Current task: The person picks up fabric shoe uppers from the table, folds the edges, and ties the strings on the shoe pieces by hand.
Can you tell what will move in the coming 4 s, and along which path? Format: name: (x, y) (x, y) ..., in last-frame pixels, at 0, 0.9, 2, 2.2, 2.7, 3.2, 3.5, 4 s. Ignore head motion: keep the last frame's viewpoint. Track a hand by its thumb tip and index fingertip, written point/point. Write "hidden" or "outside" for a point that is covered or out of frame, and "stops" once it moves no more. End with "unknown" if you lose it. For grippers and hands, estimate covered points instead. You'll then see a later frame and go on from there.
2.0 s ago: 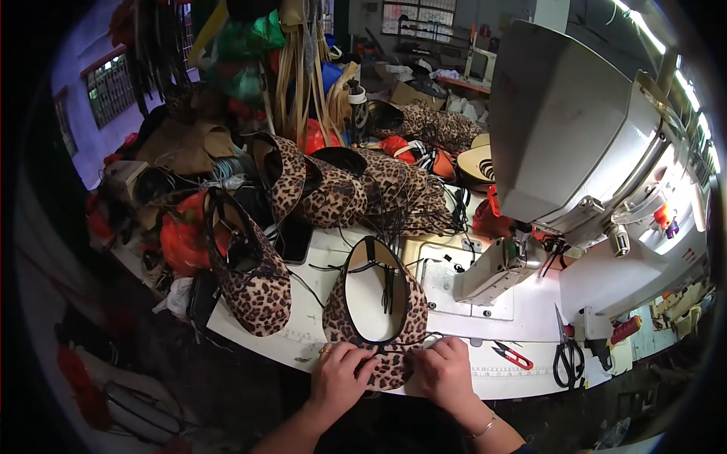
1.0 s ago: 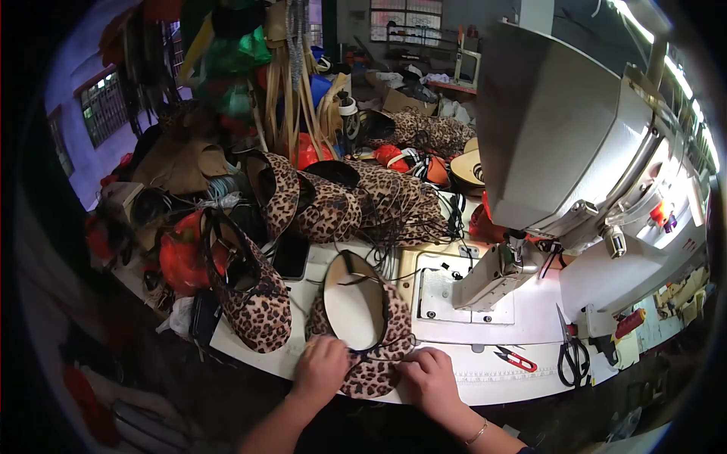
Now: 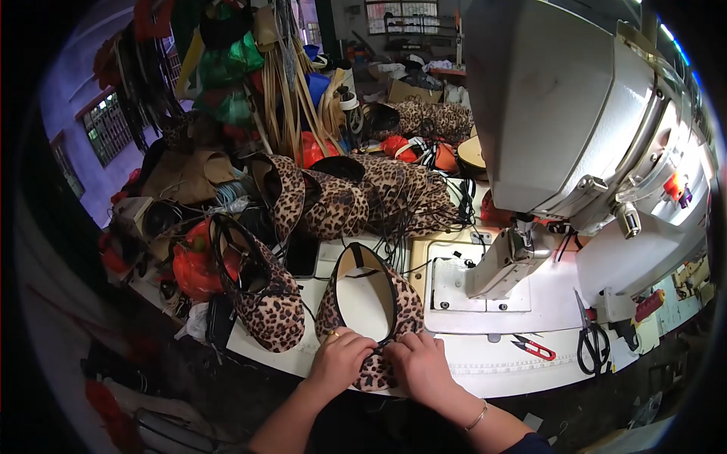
leopard-print shoe upper: (370, 319) (367, 319) (370, 330) (371, 330) (370, 329) (368, 337) stops
left hand: (369, 351)/(372, 344) (366, 353)/(371, 337) (371, 361)/(373, 353) (362, 360)/(358, 359) (365, 358)/(366, 350) (364, 374)/(355, 375) (380, 387)/(365, 391) (366, 387)/(354, 372)
right hand: (396, 362)/(390, 350) (383, 351)/(385, 344) (398, 370)/(404, 361) (400, 371)/(406, 362) (411, 378)/(416, 367) (414, 364)/(419, 357) (393, 357)/(396, 350) (407, 351)/(415, 346)

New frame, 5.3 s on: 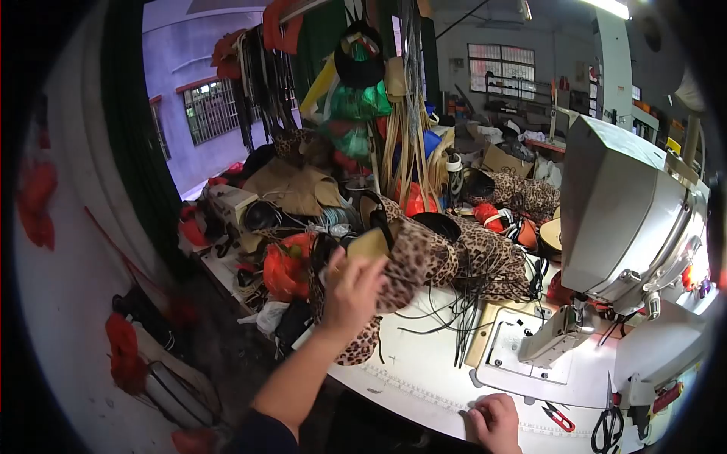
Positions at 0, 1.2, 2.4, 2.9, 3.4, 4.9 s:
leopard-print shoe upper: (390, 259) (342, 305) stops
leopard-print shoe upper: (383, 211) (462, 231) (466, 375) (476, 376) (473, 375) (468, 370)
left hand: (384, 283)/(385, 266) (462, 252)/(460, 247) (434, 399)/(435, 397) (483, 398)/(484, 388) (479, 384)/(474, 384) (447, 408)/(449, 405)
right hand: (476, 411)/(480, 406) (468, 411)/(475, 404) (488, 421)/(492, 419) (492, 390)/(490, 380) (477, 396)/(478, 380) (488, 412)/(490, 410)

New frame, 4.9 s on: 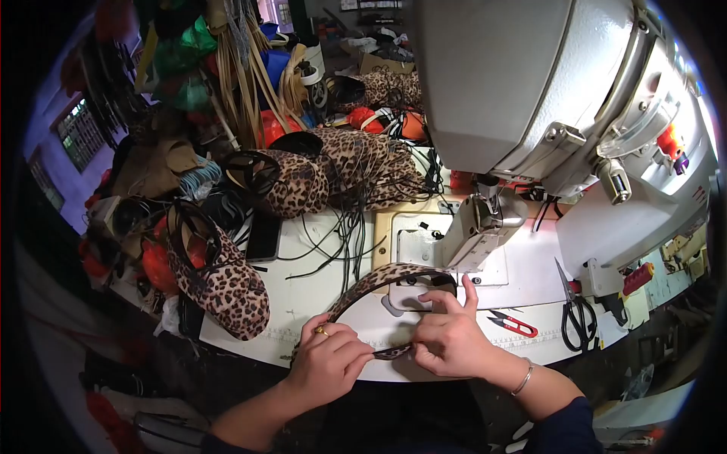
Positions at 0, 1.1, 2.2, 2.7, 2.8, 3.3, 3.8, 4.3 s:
leopard-print shoe upper: (375, 304) (395, 317) (399, 297) (395, 294) (395, 293) (392, 295) stops
left hand: (367, 358)/(366, 355) (371, 365)/(369, 359) (364, 339)/(360, 323) (386, 333)/(386, 326) (390, 332)/(389, 326) (399, 331)/(390, 327) (396, 334)/(389, 332) (399, 342)/(396, 337)
right hand: (418, 350)/(420, 346) (436, 343)/(436, 339) (445, 322)/(468, 290) (394, 381)/(392, 361) (395, 384)/(389, 365) (399, 381)/(399, 374) (434, 355)/(433, 335) (409, 366)/(406, 352)

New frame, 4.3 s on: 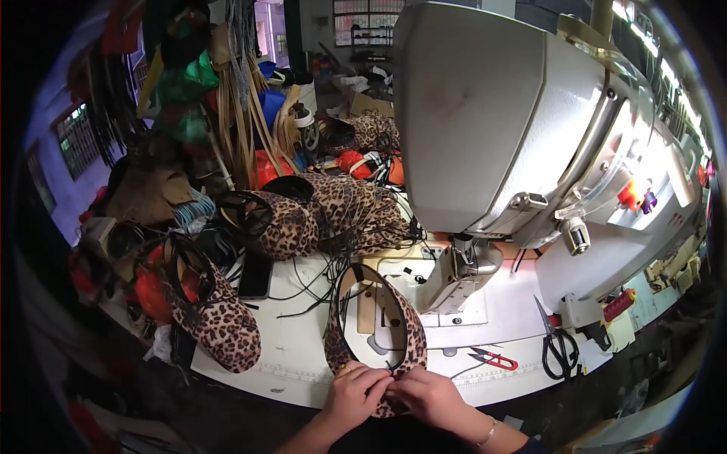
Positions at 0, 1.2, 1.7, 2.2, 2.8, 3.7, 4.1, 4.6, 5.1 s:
left hand: (384, 378)/(382, 374) (376, 387)/(374, 382) (390, 406)/(389, 397) (389, 411)/(390, 402) (372, 387)/(373, 380) (320, 399)/(317, 398) (370, 405)/(383, 403) (349, 377)/(353, 373) (358, 375)/(360, 373)
right hand: (394, 400)/(391, 387) (388, 387)/(387, 380) (436, 348)/(434, 335) (402, 408)/(396, 396) (405, 391)/(404, 382) (391, 376)/(394, 366) (389, 378)/(389, 372) (394, 376)/(391, 371) (393, 373)/(392, 366)

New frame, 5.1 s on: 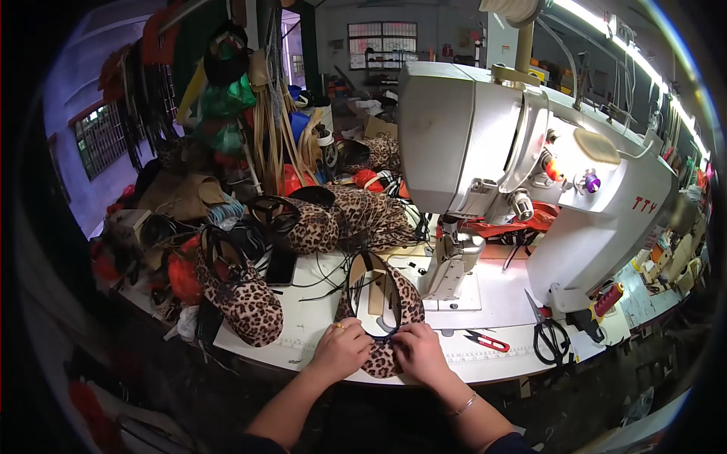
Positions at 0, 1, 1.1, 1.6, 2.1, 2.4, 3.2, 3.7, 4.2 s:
leopard-print shoe upper: (379, 316) (378, 318) (377, 319) (379, 321) (378, 320) (378, 320) (273, 228) (235, 287) (235, 287)
leopard-print shoe upper: (295, 224) (295, 224) (295, 224) (295, 224) (295, 224) (295, 224) (295, 224) (295, 224) (233, 163)
left hand: (367, 346)/(368, 344) (376, 361)/(372, 356) (376, 362)/(373, 357) (366, 353)/(362, 344) (369, 343)/(363, 345) (360, 346)/(356, 345) (278, 243)/(269, 229) (274, 241)/(267, 231) (253, 173)/(250, 176)
right hand: (397, 347)/(396, 340) (404, 337)/(402, 330) (399, 336)/(395, 330) (408, 347)/(414, 342) (408, 356)/(412, 351) (410, 359)/(414, 352) (422, 350)/(425, 352) (409, 357)/(414, 355) (407, 359)/(412, 359)

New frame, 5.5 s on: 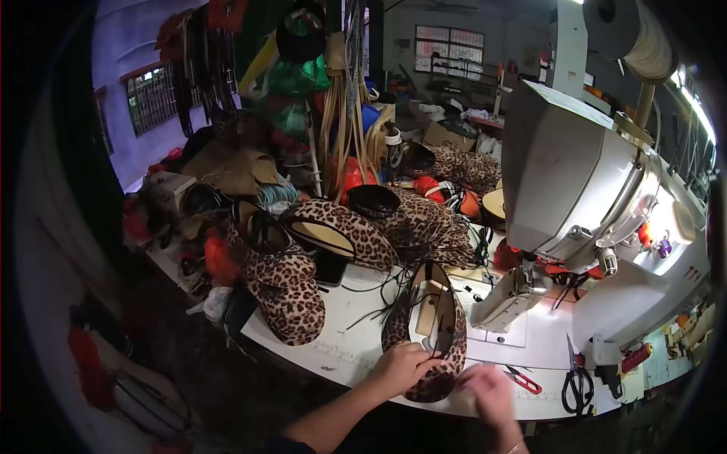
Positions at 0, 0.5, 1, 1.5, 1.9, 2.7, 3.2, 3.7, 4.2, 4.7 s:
leopard-print shoe upper: (426, 334) (430, 340) (438, 336) (437, 338) (441, 341) (447, 342) (444, 337) (441, 347) (440, 338) (443, 339)
left hand: (439, 363)/(432, 359) (429, 371)/(431, 362) (432, 376)/(438, 370) (420, 367)/(422, 349) (423, 384)/(428, 366) (444, 405)/(445, 387) (440, 399)/(441, 391) (428, 391)/(422, 378) (430, 371)/(431, 364) (442, 387)/(443, 382)
right hand: (462, 386)/(459, 371) (448, 397)/(444, 384) (439, 385)/(443, 376) (433, 385)/(431, 367) (444, 374)/(446, 368) (499, 347)/(498, 337) (459, 392)/(460, 378) (454, 395)/(463, 380) (456, 381)/(456, 365) (454, 382)/(459, 367)

